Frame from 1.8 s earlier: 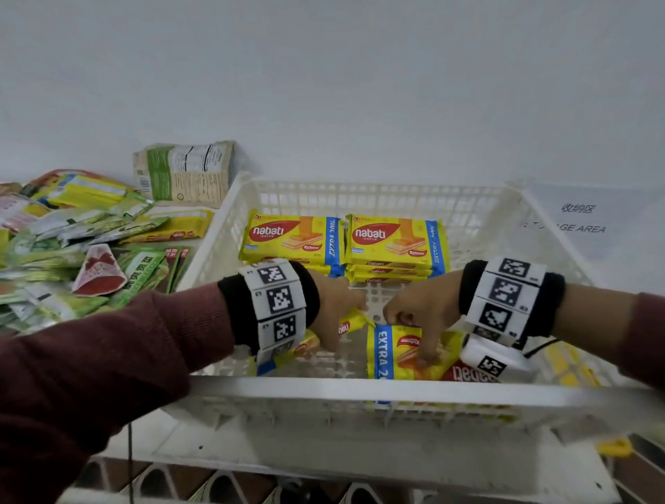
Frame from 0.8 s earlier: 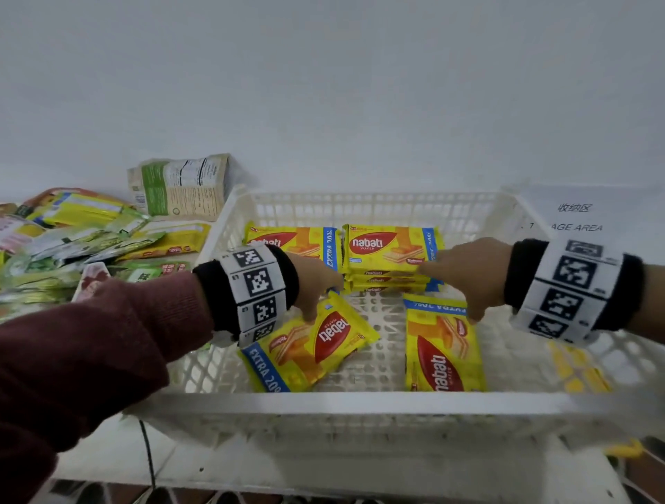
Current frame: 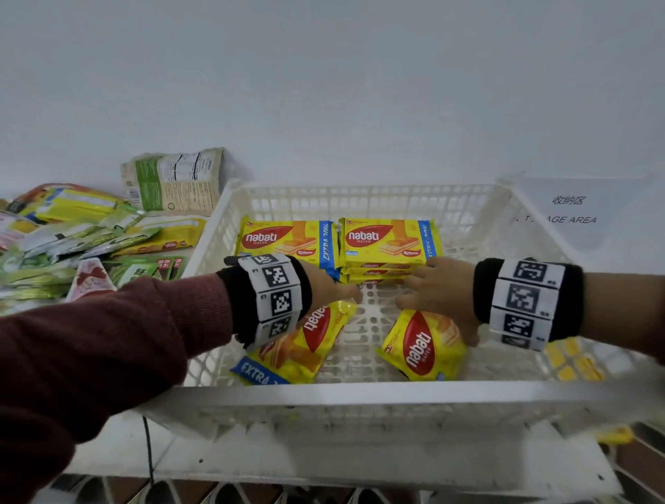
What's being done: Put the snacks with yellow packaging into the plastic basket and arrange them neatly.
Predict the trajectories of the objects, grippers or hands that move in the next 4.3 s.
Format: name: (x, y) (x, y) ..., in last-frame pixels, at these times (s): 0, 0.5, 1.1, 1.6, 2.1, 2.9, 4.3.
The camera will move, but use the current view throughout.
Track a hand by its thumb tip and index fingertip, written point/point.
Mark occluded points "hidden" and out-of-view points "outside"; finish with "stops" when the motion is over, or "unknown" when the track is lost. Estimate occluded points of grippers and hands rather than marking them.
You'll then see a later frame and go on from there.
yellow Nabati wafer pack: (298, 343) (286, 325) (332, 330) (338, 342) (302, 231) (304, 239) (299, 237)
yellow Nabati wafer pack: (428, 341) (422, 334) (425, 330) (419, 328) (439, 219) (381, 232) (387, 230)
left hand: (315, 323)/(352, 297) (314, 269)/(325, 264) (291, 301)/(312, 275) (301, 355)/(352, 299) (288, 251)/(290, 207) (279, 249)/(301, 210) (293, 275)/(324, 208)
right hand: (466, 339)/(391, 299) (461, 352)/(424, 300) (466, 349)/(414, 292) (455, 346)/(394, 289) (449, 266)/(415, 193) (395, 277)/(363, 219) (389, 281)/(348, 224)

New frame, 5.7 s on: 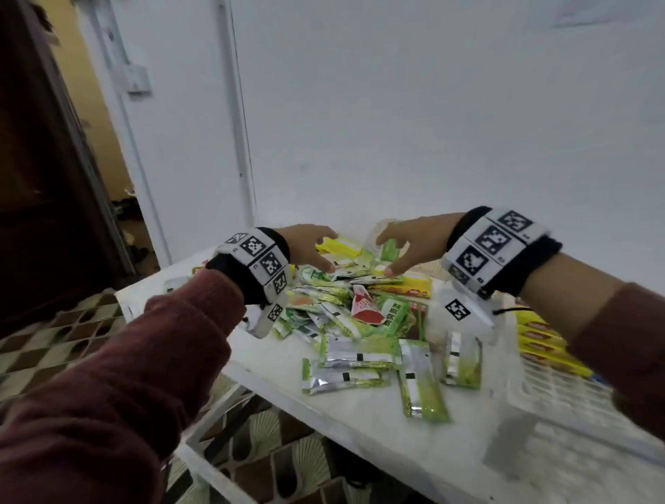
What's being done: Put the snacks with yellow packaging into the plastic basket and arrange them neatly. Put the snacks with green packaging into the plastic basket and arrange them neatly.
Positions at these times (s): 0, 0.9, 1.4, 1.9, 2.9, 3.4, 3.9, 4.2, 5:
bunch of green Pandan packets: hidden hidden hidden hidden (295, 296) (299, 294) (304, 280) (341, 229) outside
bunch of green and silver Pandan packets: (442, 369) (398, 371) (408, 329) (417, 337) (328, 321) (322, 329) (351, 286) (413, 255) outside
left hand: (335, 267)/(335, 235) (348, 352)/(361, 317) (348, 342)/(349, 323) (333, 393)/(352, 353) (290, 310)/(287, 285) (289, 310)/(288, 286) (296, 297)/(288, 282) (339, 254)/(330, 241) outside/(642, 302)
right hand: (383, 270)/(379, 240) (396, 383)/(410, 349) (419, 331)/(437, 328) (427, 340)/(464, 328) (340, 341)/(343, 316) (341, 332)/(334, 313) (349, 281)/(354, 268) (399, 248)/(412, 229) outside

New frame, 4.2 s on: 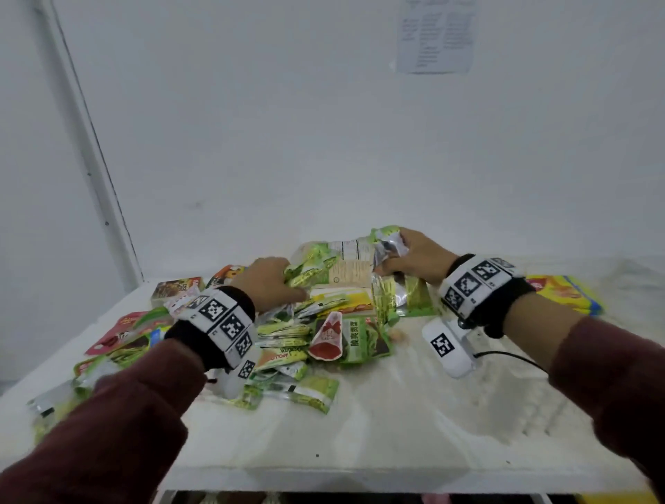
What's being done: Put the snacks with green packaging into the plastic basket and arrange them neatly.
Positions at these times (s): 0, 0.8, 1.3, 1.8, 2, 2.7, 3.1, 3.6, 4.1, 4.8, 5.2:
bunch of green Pandan packets: (310, 266) (579, 257) (604, 294) (614, 346) (617, 359) hidden hidden hidden hidden hidden hidden
bunch of green and silver Pandan packets: (400, 275) (621, 304) (634, 301) (647, 321) (653, 347) hidden hidden hidden hidden hidden hidden
green Pandan cake packet: hidden hidden hidden outside outside (657, 298) (641, 301) (644, 317) (630, 318) (603, 320) (648, 308)
green Pandan cake packet: hidden hidden hidden hidden outside (635, 322) (640, 354) (636, 362) (602, 320) (576, 335) (591, 333)
green Pandan cake packet: hidden hidden hidden hidden hidden hidden hidden hidden hidden (605, 307) (615, 316)
left hand: (311, 292)/(290, 280) (565, 276)/(545, 269) (612, 310)/(582, 298) (597, 337)/(583, 321) (573, 349)/(568, 336) (543, 312)/(539, 316) (527, 313)/(519, 314) (554, 331)/(532, 320) (530, 335)/(514, 324) (508, 342)/(504, 329) (542, 311)/(535, 309)
right hand: (374, 271)/(385, 252) (600, 291)/(607, 275) (610, 280)/(618, 277) (617, 291)/(597, 286) (619, 348)/(602, 342) (622, 322)/(593, 313) (602, 336)/(574, 330) (593, 346)/(575, 347) (590, 315)/(583, 300) (581, 359)/(545, 348) (620, 295)/(596, 300)

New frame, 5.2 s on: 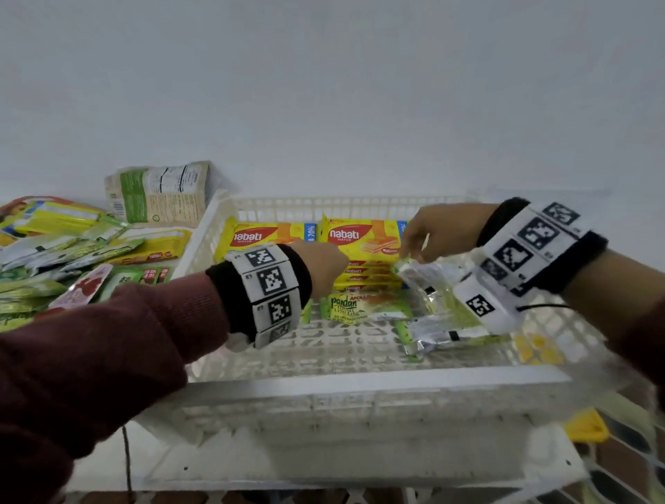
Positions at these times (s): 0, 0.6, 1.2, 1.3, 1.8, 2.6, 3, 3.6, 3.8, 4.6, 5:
green Pandan cake packet: hidden (435, 294) (422, 238) (400, 228) (306, 324) (327, 326) (292, 349) (297, 347) stops
green Pandan cake packet: (424, 279) (450, 290) (445, 239) (450, 228) (395, 290) (379, 317) (364, 348) (362, 342) (378, 333) stops
green Pandan cake packet: (447, 335) (447, 335) (447, 335) (447, 335) (447, 335) (447, 335) (447, 335) (447, 335) (447, 335) (465, 326) (467, 256)
green Pandan cake packet: hidden hidden (463, 295) (463, 295) (463, 295) hidden hidden hidden hidden hidden (470, 218)
left hand: (328, 272)/(332, 267) (417, 274)/(453, 268) (421, 195)/(426, 199) (411, 182)/(411, 190) (322, 286)/(323, 301) (293, 339)/(321, 297) (279, 332)/(285, 323) (295, 327)/(289, 313) (309, 303)/(315, 288) (439, 315)/(444, 312) (465, 277)/(444, 278)
right hand: (424, 255)/(402, 258) (448, 263)/(454, 258) (455, 231)/(444, 216) (458, 218)/(437, 205) (411, 276)/(399, 272) (389, 322)/(367, 295) (359, 354)/(355, 326) (378, 342)/(348, 321) (399, 292)/(377, 289) unknown

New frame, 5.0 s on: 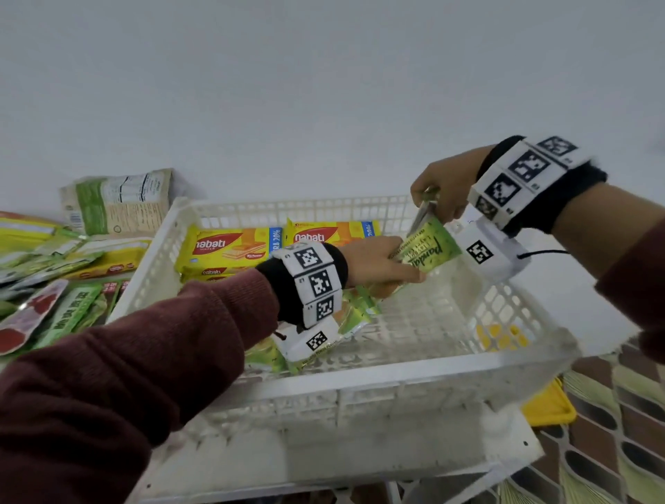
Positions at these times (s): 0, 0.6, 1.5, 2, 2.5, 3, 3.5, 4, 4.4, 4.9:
green Pandan cake packet: (348, 320) (348, 320) (310, 340) (312, 338) (314, 339) (317, 339) (321, 337) (330, 337) stops
green Pandan cake packet: (421, 253) (313, 219) (237, 340) (240, 359) (242, 375) (242, 379) (244, 378) (250, 378) stops
green Pandan cake packet: (424, 216) (388, 243) (332, 366) stops
left hand: (422, 273)/(402, 275) (323, 226)/(315, 227) (232, 312)/(255, 286) unknown
right hand: (443, 221)/(432, 211) (372, 215)/(384, 226) (346, 356)/(311, 356) (348, 364)/(312, 359) (350, 365)/(316, 361) (341, 367)/(319, 359) (328, 332)/(314, 337) (331, 326)/(317, 319) (332, 374)/(308, 314) (313, 372)/(299, 312)

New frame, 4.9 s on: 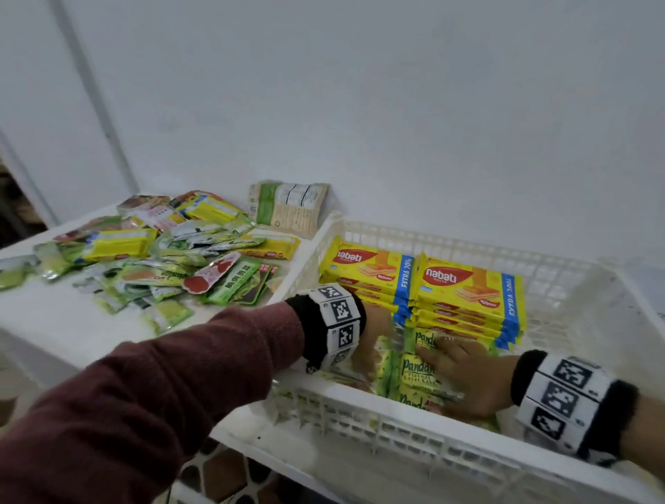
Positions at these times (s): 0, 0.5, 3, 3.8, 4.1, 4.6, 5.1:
bunch of green and silver Pandan packets: hidden hidden (190, 233) (149, 156) (185, 152) (325, 206) (422, 226)
bunch of green Pandan packets: hidden hidden (245, 242) (212, 183) (274, 172) (453, 250) (535, 272)
left hand: (378, 370)/(399, 324) (294, 209)/(308, 179) (186, 223)/(182, 224) (156, 154)/(125, 149) (195, 148)/(161, 145) (330, 203)/(291, 198) (415, 225)/(391, 213)
right hand: (427, 408)/(413, 344) (307, 276)/(307, 248) (251, 232)/(262, 239) (226, 164)/(218, 168) (288, 152)/(281, 158) (480, 232)/(488, 247) (565, 249)/(570, 265)

